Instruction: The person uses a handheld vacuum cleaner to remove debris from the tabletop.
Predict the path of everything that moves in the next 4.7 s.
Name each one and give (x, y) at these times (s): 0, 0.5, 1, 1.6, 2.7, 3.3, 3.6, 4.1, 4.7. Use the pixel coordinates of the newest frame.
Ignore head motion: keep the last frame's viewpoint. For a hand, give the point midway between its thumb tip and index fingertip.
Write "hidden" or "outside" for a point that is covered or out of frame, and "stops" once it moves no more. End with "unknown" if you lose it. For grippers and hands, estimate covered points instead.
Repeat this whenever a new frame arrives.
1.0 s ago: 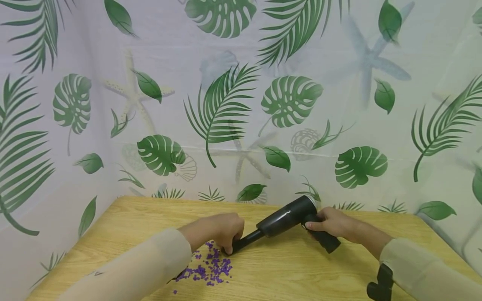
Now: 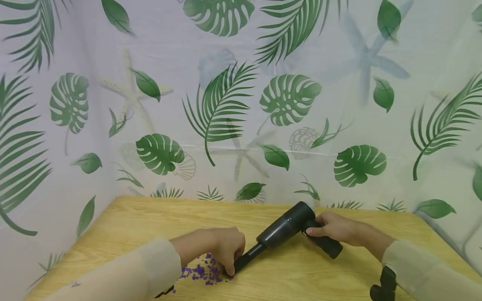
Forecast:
black handheld vacuum cleaner: (287, 226) (285, 225) (288, 212) (285, 211) (278, 216) (277, 224) (277, 232) (277, 215) (274, 208)
left hand: (239, 260) (240, 262) (238, 234) (237, 224) (227, 233) (225, 249) (224, 264) (224, 236) (225, 222)
right hand: (309, 228) (308, 225) (309, 215) (305, 217) (299, 220) (300, 227) (300, 234) (299, 217) (296, 212)

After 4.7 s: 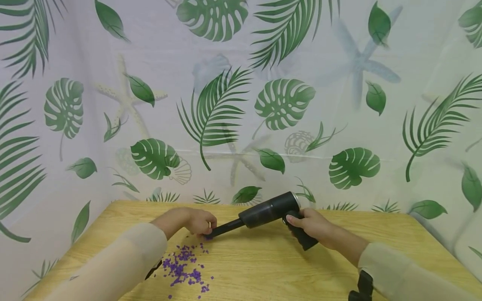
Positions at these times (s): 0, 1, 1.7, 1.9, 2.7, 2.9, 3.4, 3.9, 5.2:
black handheld vacuum cleaner: (270, 211) (267, 209) (252, 210) (249, 209) (266, 213) (268, 216) (263, 224) (258, 229) (279, 223)
left hand: (221, 226) (218, 223) (203, 220) (201, 221) (214, 231) (215, 236) (211, 247) (206, 259) (229, 256)
right hand: (291, 215) (288, 213) (272, 214) (270, 214) (288, 217) (290, 219) (285, 226) (280, 229) (300, 221)

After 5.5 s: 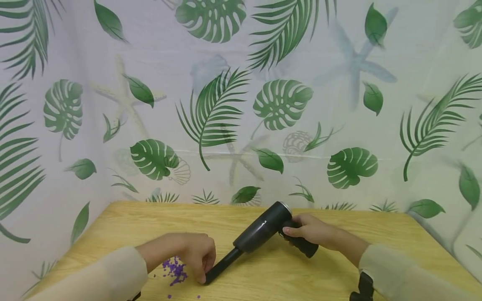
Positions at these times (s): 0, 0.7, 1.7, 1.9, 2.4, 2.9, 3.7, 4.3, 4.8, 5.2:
black handheld vacuum cleaner: (264, 227) (278, 221) (276, 217) (269, 214) (256, 210) (246, 214) (222, 217) (260, 213) (247, 218) (227, 221)
left hand: (214, 266) (229, 258) (226, 250) (218, 240) (206, 230) (196, 235) (173, 240) (208, 236) (197, 240) (177, 247)
right hand: (287, 225) (298, 218) (298, 216) (291, 217) (278, 215) (269, 218) (248, 219) (282, 216) (272, 221) (253, 223)

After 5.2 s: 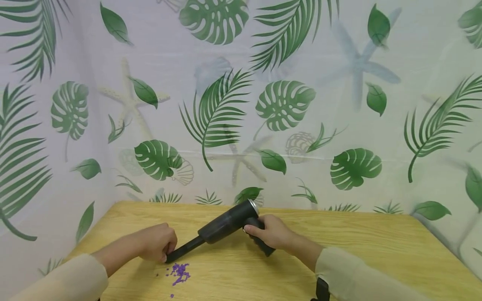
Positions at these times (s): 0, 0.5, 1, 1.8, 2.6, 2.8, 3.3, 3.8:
black handheld vacuum cleaner: (230, 222) (251, 222) (247, 224) (243, 225) (231, 231) (231, 233) (252, 235) (278, 226)
left hand: (180, 247) (199, 244) (196, 249) (191, 253) (179, 265) (179, 268) (200, 265) (224, 230)
right hand: (255, 224) (274, 224) (272, 226) (268, 225) (257, 232) (257, 232) (279, 234) (300, 234)

